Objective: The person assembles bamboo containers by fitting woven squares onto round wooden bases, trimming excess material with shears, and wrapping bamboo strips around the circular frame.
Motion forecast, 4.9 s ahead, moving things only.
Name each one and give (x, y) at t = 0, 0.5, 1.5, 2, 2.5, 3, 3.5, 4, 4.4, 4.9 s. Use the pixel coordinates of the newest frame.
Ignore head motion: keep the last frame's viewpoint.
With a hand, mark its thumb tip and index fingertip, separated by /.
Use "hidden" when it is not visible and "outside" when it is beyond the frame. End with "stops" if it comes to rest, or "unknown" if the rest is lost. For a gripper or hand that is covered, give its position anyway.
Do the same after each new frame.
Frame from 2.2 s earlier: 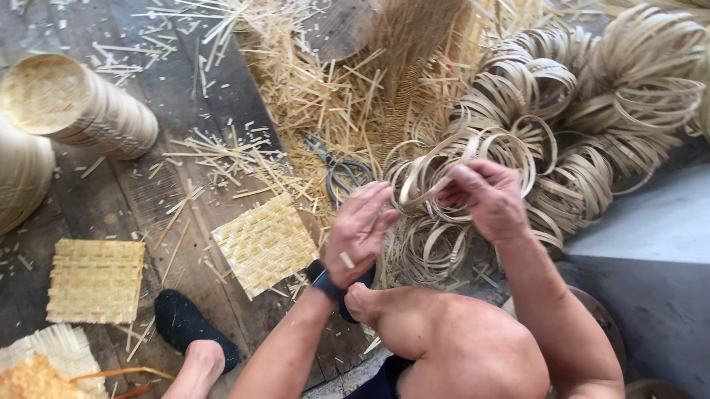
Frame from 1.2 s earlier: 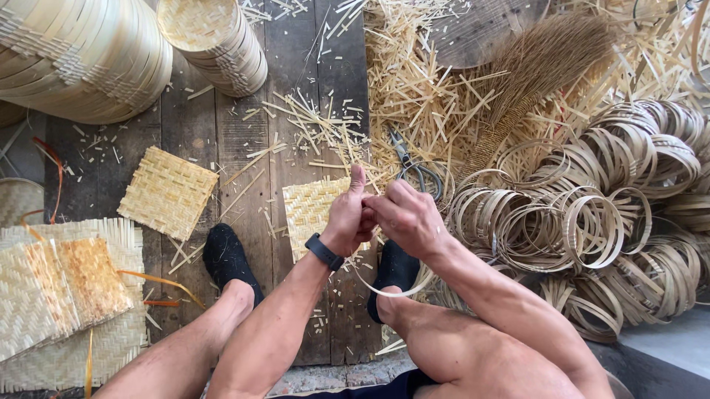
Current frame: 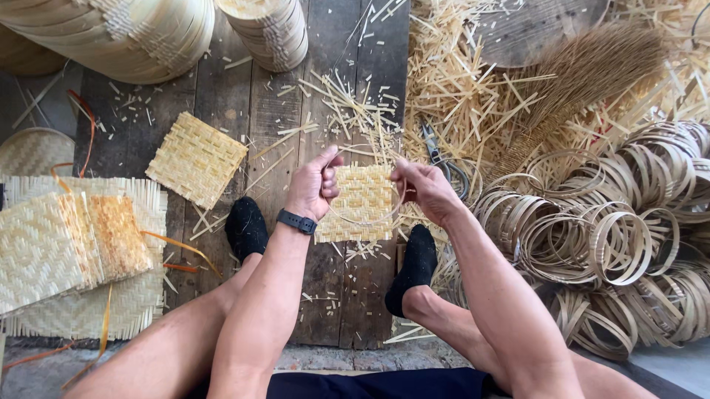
bamboo rim hoop: (365, 190) (352, 206) (353, 209) (353, 211) (353, 206) (358, 207) (358, 206) (356, 202) stops
left hand: (332, 151)/(334, 164) (324, 201)/(321, 195) (325, 203)/(319, 198) (323, 205)/(318, 200) (323, 202)/(320, 198) (359, 186)/(359, 174) (358, 175)/(358, 176) (357, 170)/(362, 167) (359, 166)/(358, 168) (356, 170)/(342, 163)
right hand: (400, 162)/(395, 181) (381, 197)/(383, 194) (380, 202)/(385, 198) (380, 203)/(387, 198) (382, 198)/(386, 195) (355, 228)/(353, 245) (358, 232)/(354, 243) (361, 227)/(357, 241) (380, 182)/(385, 189) (363, 151)/(360, 154)

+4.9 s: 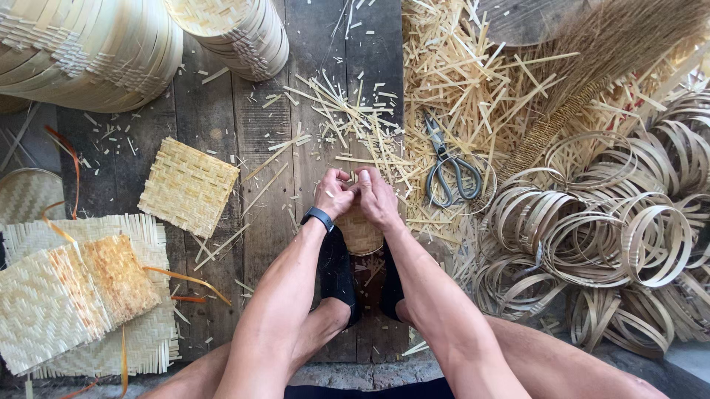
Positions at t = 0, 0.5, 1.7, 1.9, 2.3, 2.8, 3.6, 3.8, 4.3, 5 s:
bamboo rim hoop: (359, 223) (354, 223) (356, 230) (357, 228) (360, 191) (360, 204) (369, 194) (363, 190) (373, 195) (373, 199)
woven bamboo square: (359, 225) (354, 224) (355, 234) (357, 232) (359, 188) (358, 204) (367, 192) (361, 188) (371, 192) (372, 201)
round wooden mold with handle: hidden hidden hidden hidden (356, 188) (362, 206) (373, 195) (367, 192) (378, 198) (373, 200)
metal shears: (447, 164) (447, 164) (447, 164) (447, 164) (447, 164) (447, 164) (446, 180) (444, 190) (426, 200) (437, 169)
bamboo rim hoop: (464, 185) (464, 185) (464, 185) (464, 185) (484, 172) (515, 151) (588, 159) stops
left hand: (359, 187)/(344, 179) (328, 203)/(322, 200) (323, 217)/(324, 223) (327, 215)/(327, 219) (360, 214)/(359, 209) (368, 223)/(351, 197) (382, 215)/(380, 179) (386, 209)/(358, 175) (391, 217)/(378, 183) (377, 173)/(369, 161)
right hand: (364, 172)/(362, 172) (335, 194)/(347, 193) (319, 208)/(336, 203) (324, 198)/(339, 196) (512, 207)/(523, 190) (503, 185)/(498, 191) (451, 203)/(460, 195) (443, 215)/(455, 208) (431, 209)/(452, 201) (435, 195)/(453, 177)

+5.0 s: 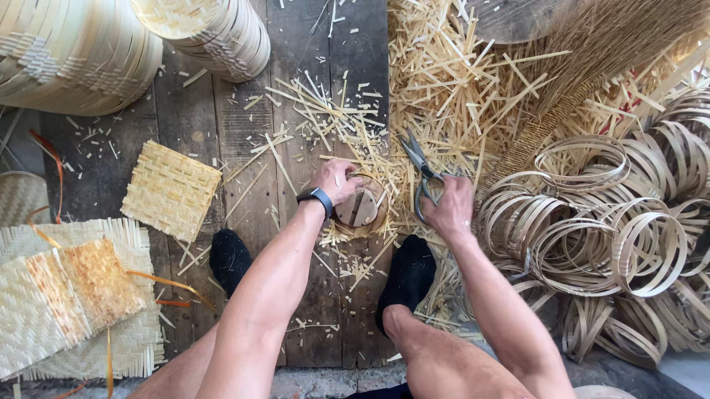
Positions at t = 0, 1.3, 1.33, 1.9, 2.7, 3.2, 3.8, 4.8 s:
metal shears: (426, 174) (425, 212) (424, 213) (425, 202) (405, 199) (407, 202) (413, 205) (400, 201)
left hand: (361, 179)/(353, 166) (373, 221)/(353, 189) (373, 221)/(353, 190) (369, 231)/(361, 201) (368, 225)/(357, 194) (364, 225)/(355, 197) (370, 228)/(358, 203) (370, 231)/(357, 200)
right hand: (420, 202)/(440, 182) (421, 226)/(445, 226) (421, 228)/(445, 223) (431, 212)/(450, 210) (412, 211)/(435, 198) (423, 205)/(435, 196) (431, 207)/(443, 195) (420, 210)/(432, 190)

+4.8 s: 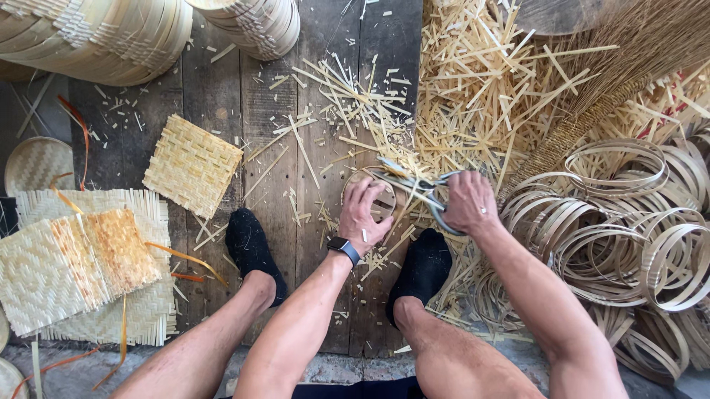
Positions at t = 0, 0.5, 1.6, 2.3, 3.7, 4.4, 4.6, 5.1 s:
bamboo rim hoop: (369, 198) (372, 199) (383, 212) (377, 213) (381, 211) (352, 188) (349, 190) (298, 34)
woven bamboo square: (369, 198) (372, 199) (383, 212) (377, 213) (384, 207) (352, 188) (349, 190) (297, 34)
round wooden mold with handle: (376, 201) (379, 203) (384, 218) (377, 211) (385, 216) (412, 220) stops
metal shears: (424, 188) (424, 187) (466, 154) stops
left hand: (390, 216)/(380, 183) (384, 220)/(389, 197) (377, 188)/(379, 181) (352, 220)/(359, 218) (373, 188)/(373, 186) (335, 207)/(336, 204) (327, 216)/(313, 197) (285, 95)/(288, 100)
right hand: (442, 199)/(457, 180) (444, 204)/(456, 179) (405, 200)/(405, 192) (403, 209)/(405, 213) (368, 223)/(402, 208) (411, 229)/(425, 216) stops

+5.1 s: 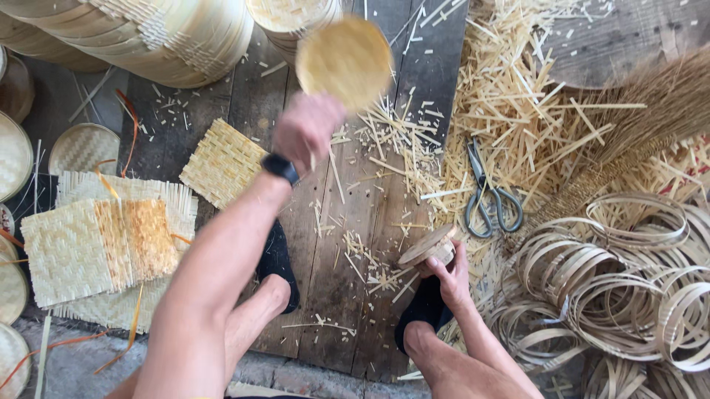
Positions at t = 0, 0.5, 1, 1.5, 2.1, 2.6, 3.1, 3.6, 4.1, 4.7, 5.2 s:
bamboo rim hoop: (344, 64) outside outside stops
woven bamboo square: (344, 64) outside outside stops
woven bamboo square: (222, 162) (222, 162) (222, 162) (222, 162) (220, 162) (219, 165) (382, 224) (387, 218) (388, 218) (393, 215) (399, 214)
round wooden mold with handle: (429, 247) (429, 244) (417, 226) (378, 222) (388, 222) (388, 221) hidden hidden hidden hidden hidden
left hand: (325, 117)/(327, 122) (283, 24)/(292, 29) (375, 145)/(364, 151) (347, 200)/(345, 189) (246, 193)/(232, 175) (226, 185)/(229, 186) (369, 257)/(377, 246) (357, 216)/(351, 209) (359, 217)/(350, 212) (386, 253)/(383, 253) (390, 249)/(391, 247)
right hand: (431, 260)/(442, 240) (433, 256)/(441, 239) (438, 239)/(425, 216) (392, 222)/(395, 218) (406, 236)/(405, 247) (406, 238)/(405, 248) (417, 230)/(418, 228) (416, 227)/(421, 227) (416, 227)/(423, 225) (421, 224)/(426, 223) (530, 231)/(529, 227)

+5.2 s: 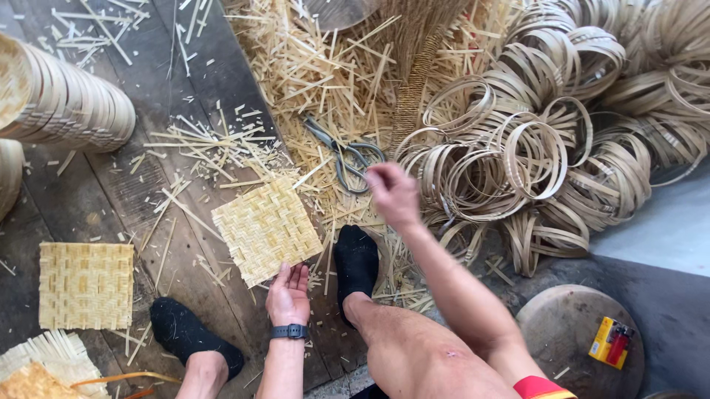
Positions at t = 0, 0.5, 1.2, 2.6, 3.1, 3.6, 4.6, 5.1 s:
bamboo rim hoop: (458, 107) (463, 106) (334, 222) (279, 196) (287, 218) (281, 232) stops
left hand: (284, 265)/(286, 263) (319, 268)/(318, 271) (284, 206)/(299, 203) (182, 222)/(216, 220) (192, 227)/(208, 244) (192, 236)/(195, 261) (234, 253)/(228, 252) (235, 253)/(229, 252)
right hand: (371, 180)/(370, 177) (480, 118)/(475, 109) (348, 268)/(342, 248) (312, 178)/(299, 191) (268, 196)/(285, 221) (259, 208)/(286, 234) (288, 226)/(292, 216) (288, 227)/(291, 217)

